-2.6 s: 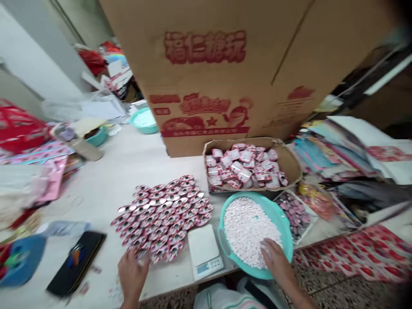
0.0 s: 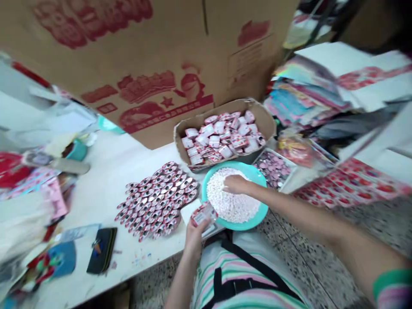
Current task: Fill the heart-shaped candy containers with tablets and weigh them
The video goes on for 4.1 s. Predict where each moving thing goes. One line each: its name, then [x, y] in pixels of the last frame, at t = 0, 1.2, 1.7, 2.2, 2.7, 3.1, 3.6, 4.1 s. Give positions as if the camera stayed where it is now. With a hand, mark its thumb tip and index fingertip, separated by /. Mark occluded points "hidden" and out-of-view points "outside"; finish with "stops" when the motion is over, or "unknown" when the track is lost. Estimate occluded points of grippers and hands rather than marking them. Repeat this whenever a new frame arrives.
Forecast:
pink heart-shaped candy container: [204, 215] [217, 212] [232, 211] [233, 209] [233, 207] [233, 207] stops
left hand: [207, 217]/[202, 210] [222, 215]/[216, 205] [231, 218]/[231, 205] [236, 216]/[234, 203] [237, 213]/[233, 200] [239, 213]/[234, 200] [242, 211]/[236, 201] [242, 210]/[238, 200]

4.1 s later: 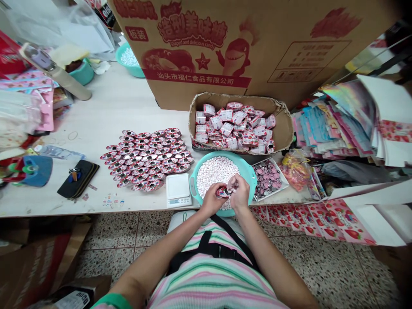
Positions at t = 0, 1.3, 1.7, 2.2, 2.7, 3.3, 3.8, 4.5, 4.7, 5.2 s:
pink heart-shaped candy container: [223, 192] [175, 186] stops
left hand: [227, 198]/[227, 187] [177, 189]/[173, 183] [172, 199]/[162, 190] [171, 218]/[164, 214] [162, 223]/[158, 221] [162, 234]/[159, 233] [160, 234]/[158, 233] [163, 224]/[162, 224] [165, 220]/[164, 219] [166, 213]/[165, 214]
right hand: [237, 175]/[234, 184] [238, 187]/[239, 195] [239, 189]/[239, 197] [227, 186]/[227, 190] [185, 171]/[185, 177] [176, 173]/[171, 182] [174, 173]/[169, 184] [210, 181]/[210, 185] [208, 193]/[211, 187] [212, 184]/[215, 191]

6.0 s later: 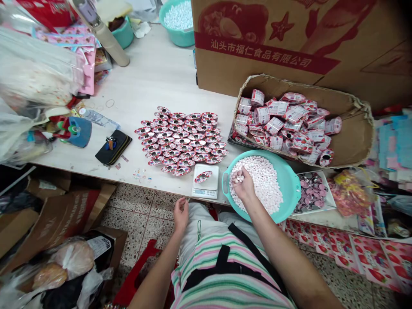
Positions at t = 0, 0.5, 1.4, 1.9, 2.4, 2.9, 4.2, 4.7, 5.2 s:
left hand: [188, 201]/[185, 199] [181, 209]/[179, 207] [180, 212]/[179, 210] [181, 210]/[181, 209] [185, 198]/[184, 195] [195, 187]/[194, 182] [202, 178]/[200, 175] [183, 191]/[183, 189] [185, 201]/[186, 201]
right hand: [243, 166]/[243, 175] [212, 161]/[209, 169] [210, 162]/[203, 174] [212, 163]/[204, 173] [238, 168]/[229, 175] [276, 193]/[264, 198] [294, 208]/[279, 209] [294, 204]/[279, 206] [294, 203]/[279, 206]

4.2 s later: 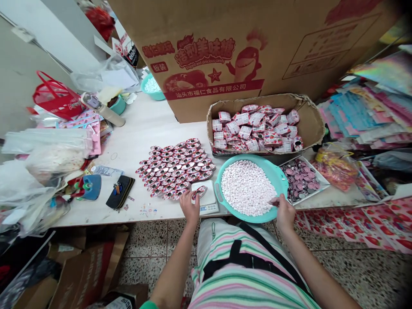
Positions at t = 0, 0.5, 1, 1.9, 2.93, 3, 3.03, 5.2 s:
pink heart-shaped candy container: [200, 191] [200, 193] [200, 193] [190, 206] [155, 199] [155, 199] [155, 199] hidden
left hand: [197, 195]/[196, 192] [185, 212]/[185, 210] [190, 221]/[192, 222] [191, 209]/[188, 204] [156, 205]/[150, 203] [154, 205]/[146, 203] [156, 202]/[148, 201] [230, 186]/[226, 179]
right hand: [282, 196]/[273, 201] [280, 193]/[271, 199] [280, 192]/[271, 199] [288, 198]/[280, 203] [253, 198]/[249, 205] [251, 195]/[248, 202] [250, 194]/[248, 200] [248, 176]/[248, 180]

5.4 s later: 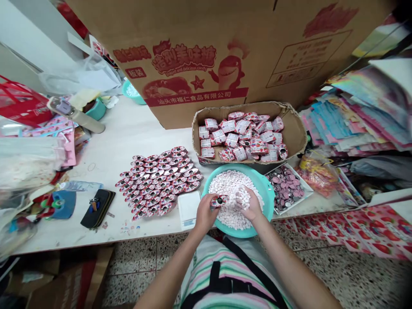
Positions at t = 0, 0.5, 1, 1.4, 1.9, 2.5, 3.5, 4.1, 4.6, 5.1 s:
pink heart-shaped candy container: [218, 202] [235, 207] [235, 205] [235, 203] [236, 205] [238, 210] [238, 209] [237, 204] [233, 198] [229, 197]
handful of white tablets: [243, 198] [249, 199] [248, 198] [248, 196] [248, 197] [250, 200] [251, 201] [251, 196] [262, 191] [267, 197]
left hand: [218, 208]/[219, 197] [233, 214]/[238, 203] [235, 213]/[238, 201] [237, 211]/[239, 199] [238, 211]/[239, 200] [240, 216]/[241, 204] [242, 215]/[241, 204] [238, 209]/[240, 199] [239, 204]/[231, 194] [236, 201]/[229, 192]
right hand: [244, 188]/[243, 193] [254, 188]/[250, 190] unknown

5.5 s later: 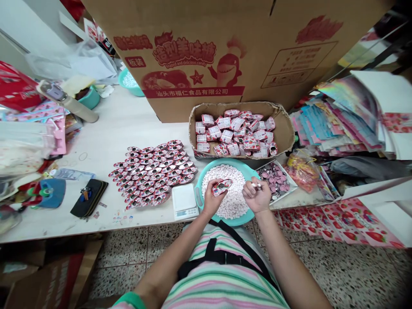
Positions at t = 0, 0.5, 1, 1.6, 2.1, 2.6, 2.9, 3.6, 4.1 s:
pink heart-shaped candy container: [221, 187] [224, 191] [229, 195] [228, 196] [222, 194] [210, 193] [182, 204] [181, 197] [181, 198]
handful of white tablets: [256, 187] [246, 188] [239, 189] [241, 189] [253, 190] hidden hidden hidden hidden
left hand: [227, 191]/[220, 182] [225, 196]/[223, 187] [230, 202]/[232, 190] [231, 202]/[230, 192] [227, 199]/[221, 190] [215, 199]/[208, 191] [187, 206]/[179, 202] [184, 201]/[179, 195] [167, 233]/[161, 226]
right hand: [256, 181]/[258, 188] [247, 180]/[246, 183] [244, 179]/[238, 184] [247, 178]/[243, 187] [258, 180]/[254, 185] [241, 189]/[240, 190] [235, 202]/[235, 205] [230, 212]/[228, 203] [228, 211]/[228, 203]

